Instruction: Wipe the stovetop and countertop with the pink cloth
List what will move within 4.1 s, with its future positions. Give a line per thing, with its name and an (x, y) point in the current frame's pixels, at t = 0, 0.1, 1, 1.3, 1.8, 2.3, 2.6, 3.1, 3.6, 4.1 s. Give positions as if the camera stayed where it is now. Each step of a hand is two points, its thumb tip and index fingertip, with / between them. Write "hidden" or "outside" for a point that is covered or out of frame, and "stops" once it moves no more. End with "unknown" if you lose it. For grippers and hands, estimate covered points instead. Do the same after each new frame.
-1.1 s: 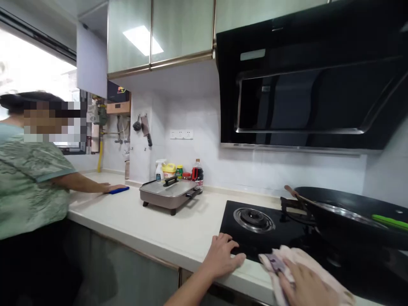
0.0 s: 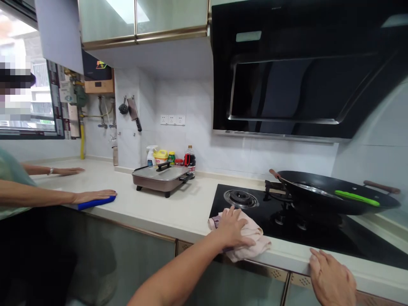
pink cloth with purple band: (241, 234) (242, 235) (265, 253) (213, 239) (146, 223) (238, 245) (284, 260) (235, 243) (169, 226) (240, 244)
left hand: (255, 247)/(248, 224) (260, 247)/(250, 223) (274, 273)/(280, 251) (217, 253)/(222, 233) (148, 235)/(151, 215) (247, 248)/(250, 239) (303, 281)/(302, 249) (240, 250)/(247, 235) (167, 233)/(177, 217) (247, 245)/(251, 236)

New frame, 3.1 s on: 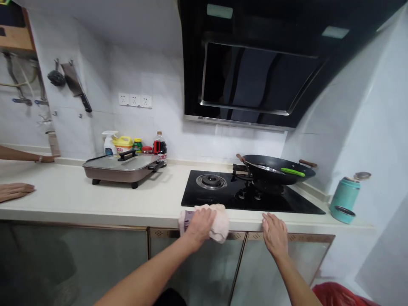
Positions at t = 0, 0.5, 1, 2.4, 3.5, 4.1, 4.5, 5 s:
pink cloth with purple band: (205, 223) (137, 219) (210, 222) (261, 225) (278, 202) (229, 215) (288, 217) (318, 233)
left hand: (209, 228)/(216, 214) (135, 227)/(146, 209) (215, 222)/(219, 214) (187, 203)/(184, 199) stops
right hand: (265, 222)/(263, 215) (264, 221)/(262, 214) (264, 219)/(261, 213) (259, 230)/(252, 210) (274, 203)/(272, 199) (228, 220)/(231, 213) (286, 215)/(290, 217) (319, 215)/(336, 228)

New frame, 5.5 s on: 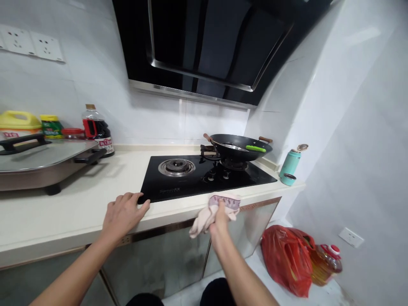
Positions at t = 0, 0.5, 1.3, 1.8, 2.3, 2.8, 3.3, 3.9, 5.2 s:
pink cloth with purple band: (214, 214) (178, 232) (196, 220) (166, 264) (185, 212) (185, 218) (183, 210) (183, 213) (186, 209)
left hand: (146, 201)/(141, 195) (144, 202)/(141, 197) (149, 203)/(144, 198) (146, 200)/(143, 198) (144, 203)/(142, 200) (178, 212)/(175, 189) (187, 230)/(194, 201) (193, 234)/(194, 196) (198, 224)/(196, 199)
right hand: (219, 197)/(218, 201) (188, 207)/(186, 211) (201, 204)/(198, 208) (168, 245)/(173, 238) (189, 197)/(194, 187) (191, 197)/(188, 191) (226, 196)/(222, 190) (225, 200)/(220, 201) (222, 189)/(222, 194)

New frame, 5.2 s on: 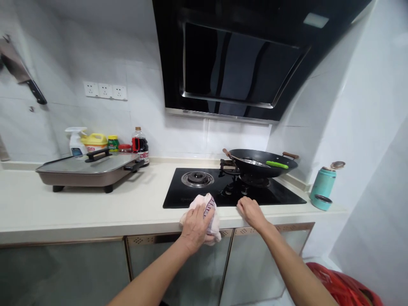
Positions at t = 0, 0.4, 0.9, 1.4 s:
pink cloth with purple band: (204, 218) (205, 219) (237, 216) (206, 222)
left hand: (214, 236)/(213, 210) (215, 239)/(216, 210) (245, 224)/(253, 217) (208, 234)/(219, 227)
right hand: (240, 204)/(240, 209) (273, 262)/(281, 268) (265, 227)/(263, 205) (266, 227)/(265, 208)

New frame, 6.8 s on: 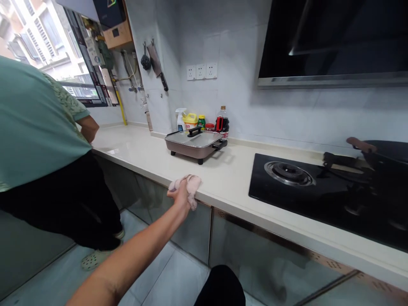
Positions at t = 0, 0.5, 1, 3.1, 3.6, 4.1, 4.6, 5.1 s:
pink cloth with purple band: (187, 189) (272, 242) (278, 260) outside outside outside outside outside
left hand: (190, 180)/(181, 186) (270, 217)/(274, 220) (258, 219)/(281, 233) outside outside outside outside (362, 292)/(357, 292)

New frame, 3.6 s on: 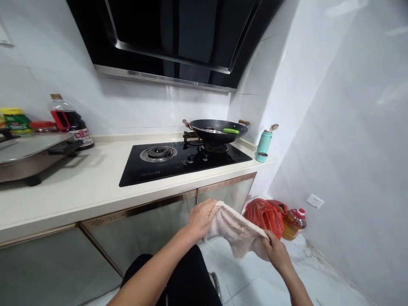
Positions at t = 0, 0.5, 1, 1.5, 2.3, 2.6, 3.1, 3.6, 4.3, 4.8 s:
pink cloth with purple band: (237, 231) (243, 228) (241, 236) (218, 239) (210, 238) (208, 250) (201, 246) (166, 174) (165, 171) (171, 168)
left hand: (218, 205)/(221, 210) (215, 213)/(215, 217) (203, 208)/(203, 216) (176, 206)/(181, 207) (209, 223)/(212, 215) (210, 231)/(208, 220) (191, 227)/(191, 228) (146, 157)/(140, 156) (183, 173)/(176, 165) (181, 165)/(183, 161)
right hand: (264, 237)/(261, 235) (273, 224)/(271, 226) (268, 222)/(271, 231) (250, 213)/(249, 221) (216, 224)/(209, 216) (230, 225)/(225, 217) (218, 233)/(211, 232) (185, 156)/(185, 158) (213, 165)/(216, 162) (213, 166)/(216, 163)

